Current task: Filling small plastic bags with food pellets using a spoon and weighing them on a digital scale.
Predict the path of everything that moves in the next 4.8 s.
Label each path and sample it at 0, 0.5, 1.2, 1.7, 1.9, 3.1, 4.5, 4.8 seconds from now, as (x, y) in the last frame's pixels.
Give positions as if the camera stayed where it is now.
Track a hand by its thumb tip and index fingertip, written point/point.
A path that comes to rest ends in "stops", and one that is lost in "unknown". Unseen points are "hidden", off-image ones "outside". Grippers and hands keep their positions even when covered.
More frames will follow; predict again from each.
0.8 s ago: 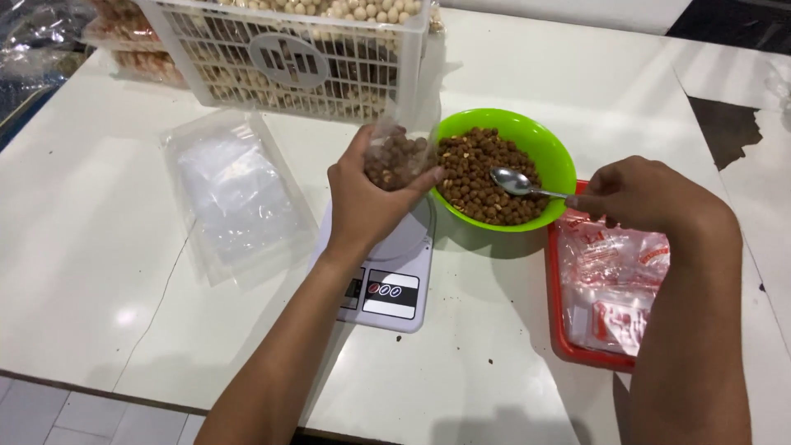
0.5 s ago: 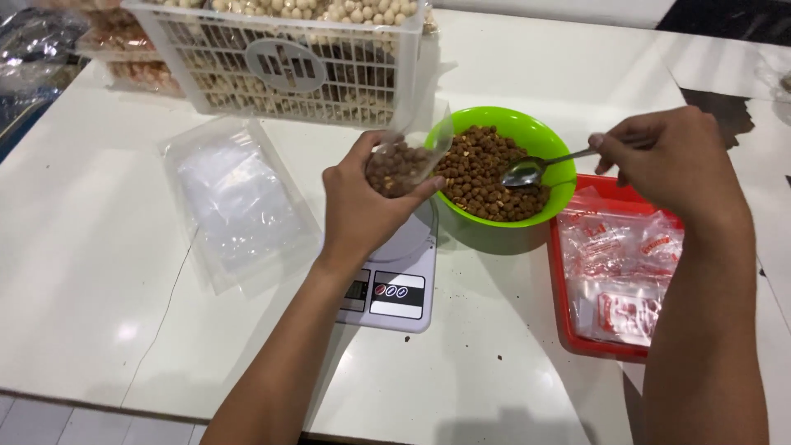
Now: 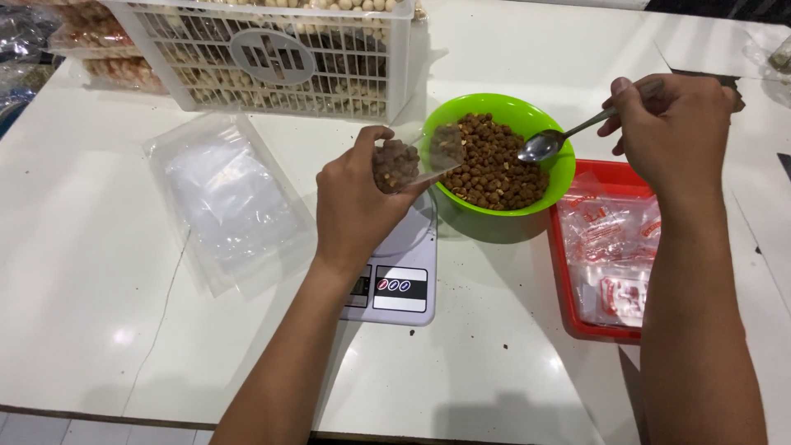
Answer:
metal spoon: (581, 126) (564, 139) (570, 136) (573, 139) (573, 142) (555, 124) (570, 134) (580, 117)
small clear bag of brown pellets: (413, 161) (419, 164) (420, 167) (418, 168) (420, 168) (428, 169) stops
left hand: (444, 179)/(391, 138) (441, 184)/(395, 146) (440, 187)/(397, 149) (438, 189)/(397, 151) stops
right hand: (617, 82)/(605, 117) (604, 92)/(588, 121) (612, 91)/(596, 117) (616, 90)/(600, 118) (618, 91)/(600, 120) (597, 75)/(579, 107) (607, 88)/(594, 119) (623, 69)/(610, 101)

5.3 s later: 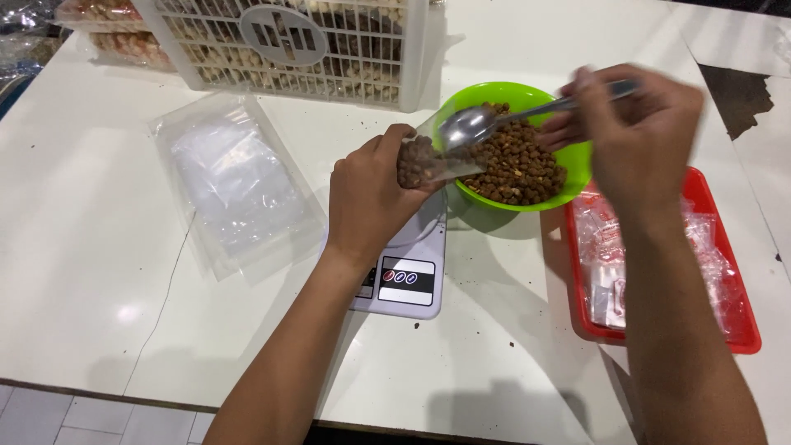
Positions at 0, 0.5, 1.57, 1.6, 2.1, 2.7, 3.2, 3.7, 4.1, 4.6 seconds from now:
metal spoon: (534, 111) (566, 154) (576, 175) stops
small clear bag of brown pellets: (433, 158) (376, 133) (389, 188) (389, 188) (387, 189) (377, 188) (387, 187) (373, 164) (357, 176) (356, 215)
left hand: (451, 179)/(411, 138) (413, 145)/(398, 119) (405, 183)/(403, 177) (404, 182)/(402, 178) (397, 170)/(395, 183) (374, 158)/(376, 147) (385, 172)/(386, 165) (364, 151)/(371, 147) (353, 164)/(353, 144) (360, 181)/(358, 170)
right hand: (572, 71)/(561, 90) (589, 146)/(603, 161) (397, 191)/(402, 164) (397, 191)/(402, 166) (398, 174)/(403, 158) (404, 164)/(402, 156) (413, 153)/(411, 147) (353, 223)/(357, 220) (303, 279)/(301, 277) (306, 280)/(302, 290)

